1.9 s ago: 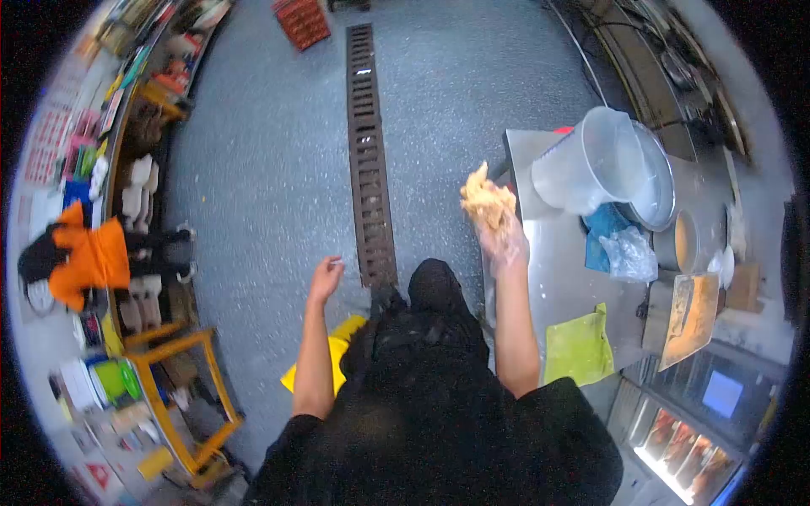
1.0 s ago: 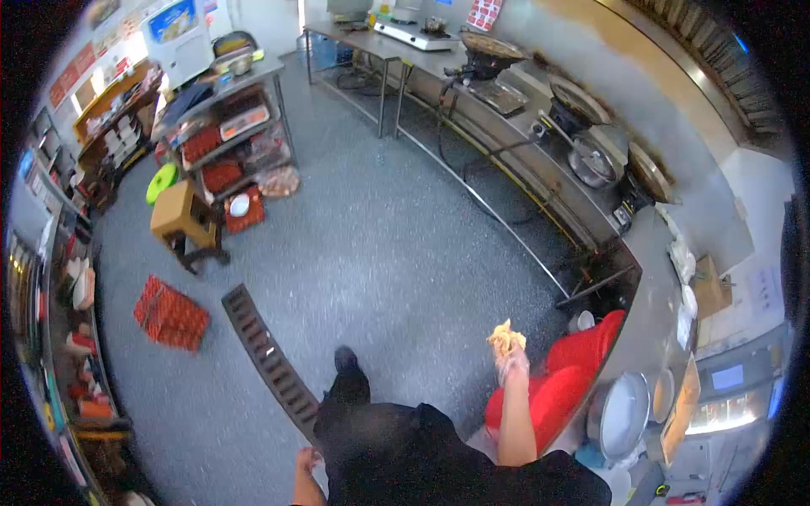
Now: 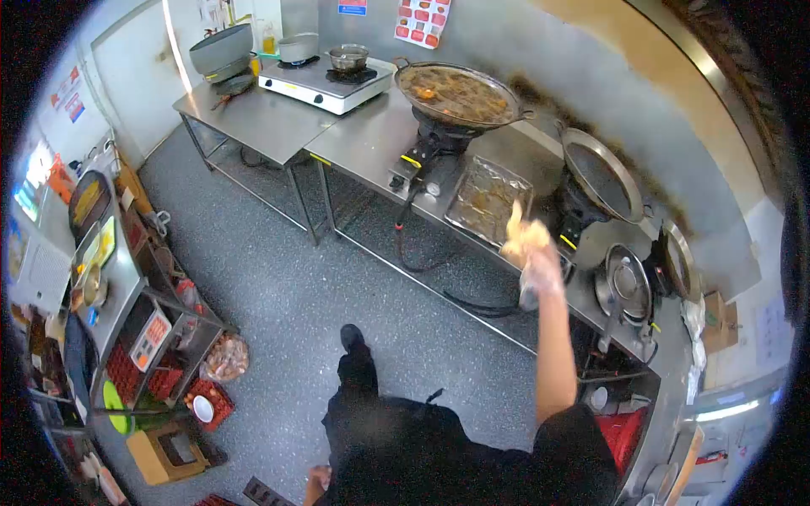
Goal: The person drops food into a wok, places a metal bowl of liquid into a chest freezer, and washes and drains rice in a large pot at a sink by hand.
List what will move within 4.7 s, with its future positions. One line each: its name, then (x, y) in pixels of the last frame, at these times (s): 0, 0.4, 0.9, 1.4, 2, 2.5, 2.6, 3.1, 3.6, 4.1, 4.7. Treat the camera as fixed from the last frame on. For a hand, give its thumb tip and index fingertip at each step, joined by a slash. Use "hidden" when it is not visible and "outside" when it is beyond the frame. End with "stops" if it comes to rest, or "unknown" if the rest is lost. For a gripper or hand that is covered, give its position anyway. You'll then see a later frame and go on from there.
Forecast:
battered raw chicken: (524, 237) (470, 81) (435, 79) hidden hidden hidden hidden hidden hidden hidden hidden
clear disposable plastic glove: hidden hidden hidden hidden (395, 391) (379, 308) (364, 261) (255, 174) (230, 235) (234, 226) (247, 215)
left hand: (332, 465)/(335, 469) (264, 300)/(262, 298) (276, 269)/(275, 267) (244, 314)/(247, 314) (349, 380)/(354, 364) (369, 290)/(370, 288) (361, 249)/(361, 248) (248, 178)/(244, 180) (220, 232)/(217, 234) (224, 227)/(222, 228) (237, 217)/(235, 217)
right hand: (522, 242)/(522, 230) (467, 91)/(468, 80) (444, 64)/(447, 68) (491, 274)/(494, 273) (406, 379)/(398, 386) (389, 299)/(388, 296) (358, 252)/(364, 248) (394, 193)/(392, 201) (393, 183)/(390, 190) stops

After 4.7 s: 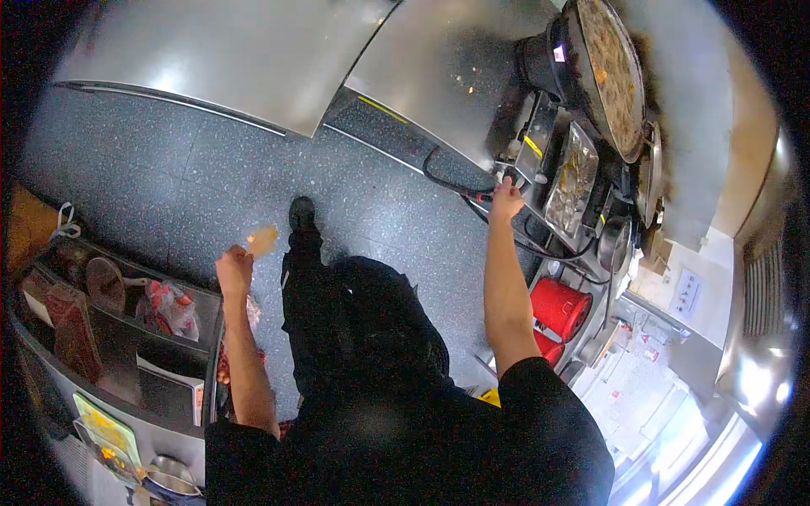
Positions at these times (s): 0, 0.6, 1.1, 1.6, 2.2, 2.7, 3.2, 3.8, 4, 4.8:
clear disposable plastic glove: (261, 240) (357, 223) (505, 405) (468, 432) (482, 446) (489, 452) (507, 441) (525, 430) hidden hidden
left hand: (248, 256)/(243, 256) (375, 244)/(368, 241) (502, 406)/(500, 402) (506, 412)/(504, 407) (517, 444)/(516, 440) (532, 442)/(532, 441) (546, 422)/(544, 421) (555, 410)/(555, 409) (567, 398)/(567, 396) (603, 357)/(602, 354)
right hand: (506, 176)/(499, 187) (473, 228)/(473, 225) (500, 409)/(501, 407) (465, 440)/(462, 440) (436, 444)/(431, 445) (488, 456)/(485, 456) (501, 439)/(499, 439) (526, 430)/(524, 431) (531, 419)/(530, 419) (580, 368)/(579, 370)

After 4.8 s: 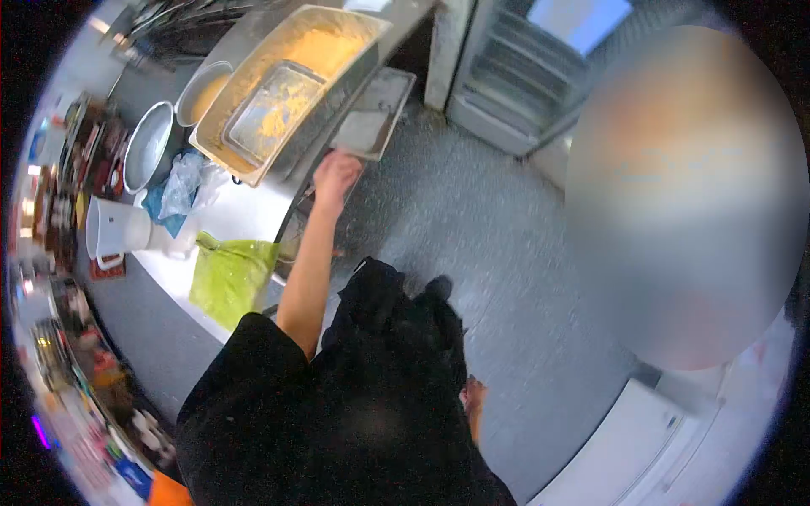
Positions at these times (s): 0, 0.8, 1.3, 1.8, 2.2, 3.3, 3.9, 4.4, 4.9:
metal pan of orange breading: (289, 91) (333, 102) (440, 220) (454, 256) (375, 211) hidden (327, 177) stops
metal pan of white flour: (373, 114) hidden hidden (389, 120) (442, 143) (452, 147) (397, 116) (300, 110) (276, 119)
metal bowl of orange liquid: (205, 95) (205, 95) (205, 95) (205, 95) (205, 95) (205, 95) (205, 95) (205, 95) (189, 133)
left hand: (344, 155)/(347, 152) (353, 133)/(343, 137) (501, 245)/(495, 253) (496, 277)/(496, 279) (404, 233)/(404, 234) (385, 137)/(385, 144) (467, 382)/(466, 384) (285, 254)/(284, 254) (185, 154)/(191, 162)
right hand: (470, 374)/(466, 381) (493, 120)/(494, 125) (410, 116)/(410, 118) (401, 115)/(400, 117) (468, 137)/(466, 136) (482, 142)/(481, 141) (465, 118)/(461, 119) (334, 110)/(335, 109) (202, 103)/(210, 103)

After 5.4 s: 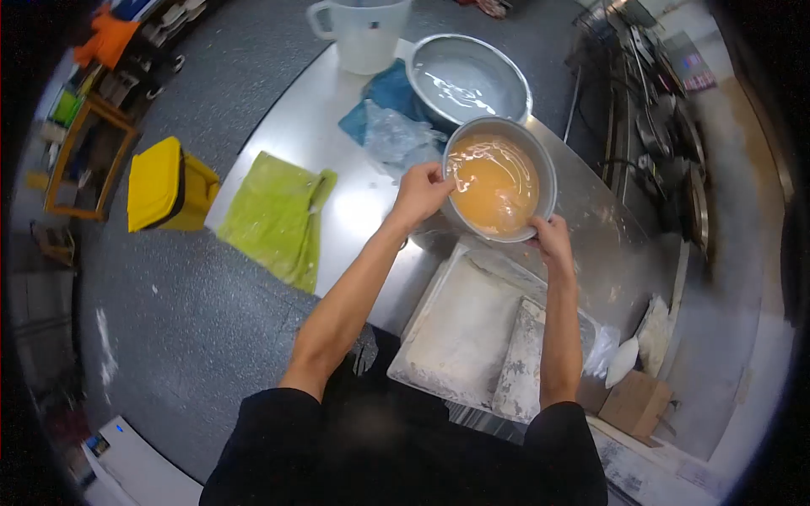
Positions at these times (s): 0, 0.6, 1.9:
metal bowl of orange liquid: (499, 178) (205, 306) (80, 419)
left hand: (453, 186)/(436, 192) (164, 373)/(162, 332) (175, 481)/(179, 480)
right hand: (530, 220)/(526, 218) (233, 337)/(243, 333) (77, 430)/(79, 421)

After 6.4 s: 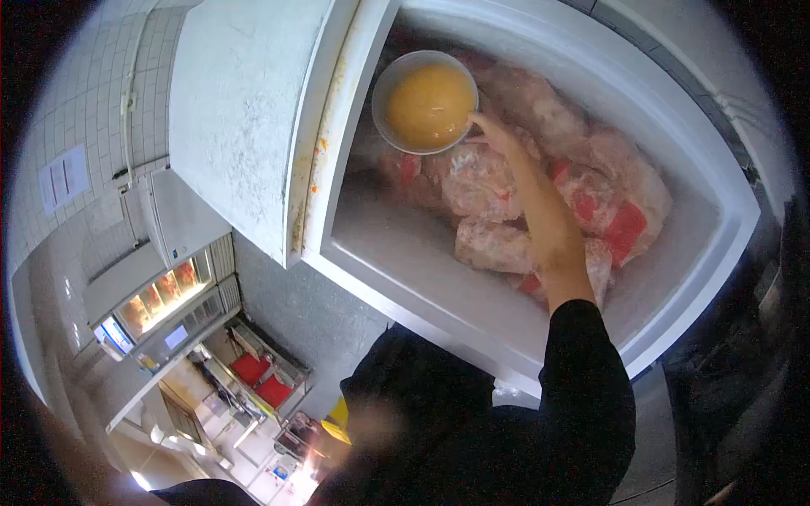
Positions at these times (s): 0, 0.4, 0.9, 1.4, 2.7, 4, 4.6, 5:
metal bowl of orange liquid: hidden (431, 101) (417, 136) (417, 136) (446, 111) (598, 196) (561, 163) (550, 156)
white chest freezer lid: hidden (716, 81) hidden hidden (649, 5) stops
plastic bag of frozen meat: (478, 181) (478, 181) (484, 183) (490, 177) (490, 177) (485, 166) (467, 160) (468, 159)

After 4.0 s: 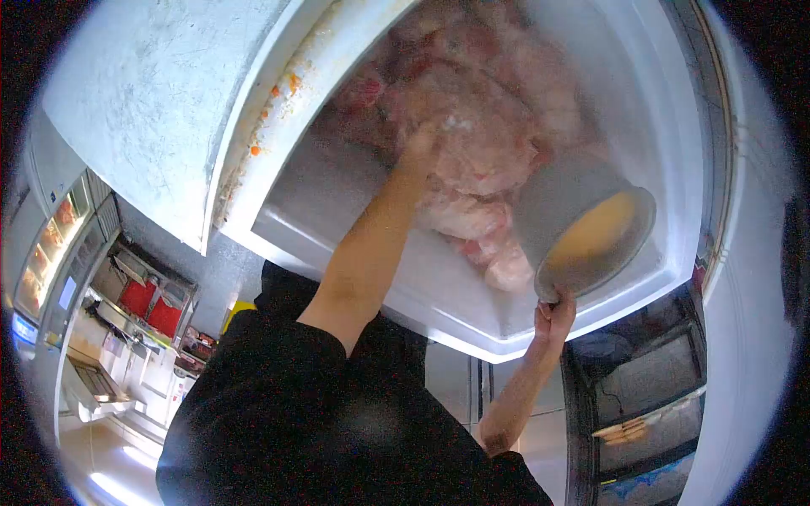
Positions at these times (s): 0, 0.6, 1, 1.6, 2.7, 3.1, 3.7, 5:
metal bowl of orange liquid: (586, 228) (574, 193) (568, 183) (573, 180) (466, 117) (419, 94) stops
plastic bag of frozen meat: (466, 130) (456, 124) (451, 117) (457, 121) (487, 126) (498, 128) stops
left hand: (437, 112)/(438, 110) (415, 104)/(427, 103) (422, 99)/(429, 96) (421, 91)/(437, 90) (388, 101)/(385, 91) (356, 97)/(338, 82) (356, 85)/(343, 74) (354, 92)/(337, 73)
right hand: (561, 281)/(562, 272) (561, 252)/(564, 244) (561, 241)/(565, 236) (559, 241)/(567, 233) (506, 171)/(510, 163) (462, 126)/(466, 122) (462, 125)/(471, 119) (478, 111)/(485, 110)

